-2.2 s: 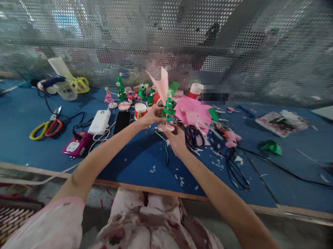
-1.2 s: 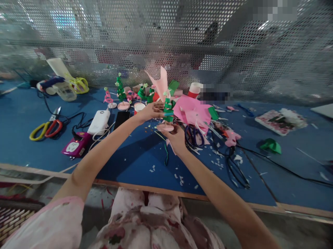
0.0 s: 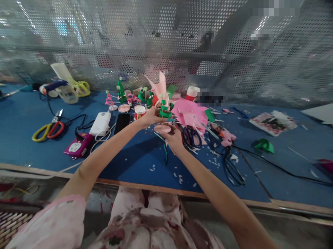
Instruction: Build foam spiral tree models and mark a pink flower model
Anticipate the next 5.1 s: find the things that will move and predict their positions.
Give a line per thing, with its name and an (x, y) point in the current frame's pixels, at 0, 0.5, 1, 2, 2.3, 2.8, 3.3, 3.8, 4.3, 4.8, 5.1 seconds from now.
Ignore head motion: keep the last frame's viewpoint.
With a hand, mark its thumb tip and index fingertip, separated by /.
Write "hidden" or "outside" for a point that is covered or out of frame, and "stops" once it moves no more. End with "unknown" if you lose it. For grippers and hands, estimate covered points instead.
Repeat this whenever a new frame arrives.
green foam spiral tree on pink base: (165, 113) (164, 114) (161, 114) (161, 113) (157, 114) (154, 115) (164, 113) (164, 112) (160, 105) stops
left hand: (171, 122)/(171, 115) (164, 125)/(171, 109) (166, 121)/(171, 108) (166, 109)/(170, 102) (161, 103)/(167, 106) (150, 97)/(156, 112) unknown
right hand: (159, 132)/(164, 125) (162, 129)/(161, 126) (166, 129)/(160, 128) (167, 127)/(161, 128) (165, 128)/(160, 129) (164, 129)/(157, 131) (164, 128)/(162, 127) (158, 131)/(166, 123) (157, 124)/(161, 118) (153, 126)/(159, 119) (155, 125)/(157, 119)

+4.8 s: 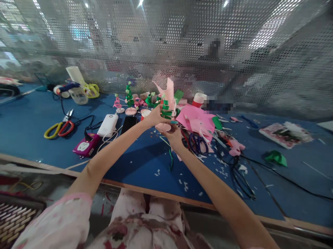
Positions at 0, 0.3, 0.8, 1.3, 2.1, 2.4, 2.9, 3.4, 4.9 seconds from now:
green foam spiral tree on pink base: (165, 111) (166, 112) (168, 111) (172, 110) (175, 108) (174, 108) (175, 108) (175, 111) (169, 112)
left hand: (171, 123)/(168, 108) (171, 120)/(171, 107) (168, 115)/(169, 107) (164, 106)/(168, 106) (163, 97)/(172, 110) (165, 97)/(175, 109) (171, 106)/(177, 108) (173, 111)/(176, 107) (173, 116)/(171, 110)
right hand: (159, 130)/(165, 123) (162, 130)/(164, 124) (177, 124)/(164, 124) (179, 123)/(172, 123) (184, 119)/(169, 120) (182, 120)/(168, 120) (180, 119)/(167, 122) (171, 123)/(170, 125) (177, 120)/(166, 124)

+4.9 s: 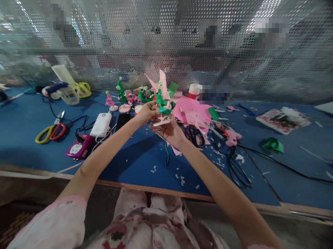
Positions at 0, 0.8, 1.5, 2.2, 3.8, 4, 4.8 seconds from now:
green foam spiral tree on pink base: (162, 107) (160, 107) (163, 105) (163, 109) (156, 118) (159, 119) (161, 119)
pink hot glue gun: (231, 136) (231, 136) (231, 136) (231, 136) (243, 115) (236, 116) (207, 120)
left hand: (166, 110)/(164, 104) (166, 111)/(165, 105) (159, 105)/(162, 100) (161, 119)/(161, 107) (156, 123)/(150, 111) (158, 124)/(155, 114) (158, 125)/(159, 114)
right hand: (171, 115)/(159, 119) (169, 120)/(164, 119) (174, 117)/(164, 117) (168, 120)/(163, 121) (229, 120)/(243, 119) unknown

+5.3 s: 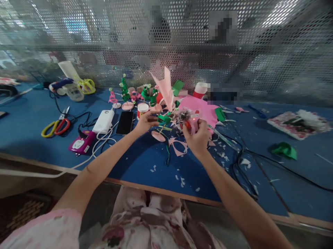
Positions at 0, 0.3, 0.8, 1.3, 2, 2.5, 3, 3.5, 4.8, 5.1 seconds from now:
pink hot glue gun: (191, 122) (187, 123) (186, 124) (186, 124) (185, 124) (185, 123) (185, 124) (185, 124) (187, 123) (229, 112)
right hand: (183, 125)/(193, 122) (181, 127)/(189, 123) (182, 127)/(188, 122) (181, 127)/(187, 122) (181, 127)/(186, 123) (181, 127)/(186, 123) (181, 127)/(187, 123) (181, 128)/(187, 123) (183, 127)/(190, 122) (217, 118)/(229, 116)

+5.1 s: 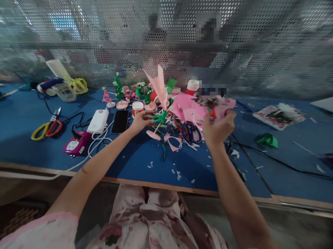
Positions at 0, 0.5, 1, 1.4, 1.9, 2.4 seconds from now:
green foam spiral tree on pink base: (159, 120) (160, 117) (156, 108) (158, 109) (161, 110) (164, 110)
pink hot glue gun: (219, 107) (241, 130) (242, 136) stops
left hand: (157, 122)/(155, 113) (157, 120)/(154, 111) (152, 111)/(147, 102) (152, 115)/(147, 104) (158, 120)/(151, 109) (151, 110)/(156, 108)
right hand: (208, 113)/(219, 111) (233, 123)/(249, 119) (156, 125)/(160, 123) (168, 118)/(162, 121) (173, 117)/(161, 122) (174, 116)/(162, 121)

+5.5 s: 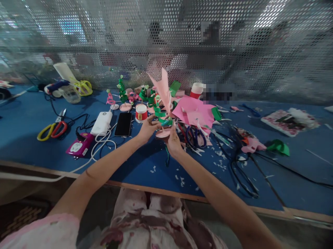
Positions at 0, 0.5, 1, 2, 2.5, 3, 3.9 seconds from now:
green foam spiral tree on pink base: (162, 119) (169, 113) (162, 116) (164, 116) (169, 117) (167, 118) (162, 118)
left hand: (166, 125)/(161, 116) (161, 124)/(160, 110) (167, 129)/(161, 108) (164, 131)/(161, 113) (163, 131)/(164, 116) (163, 134)/(163, 117) (166, 128)/(162, 119)

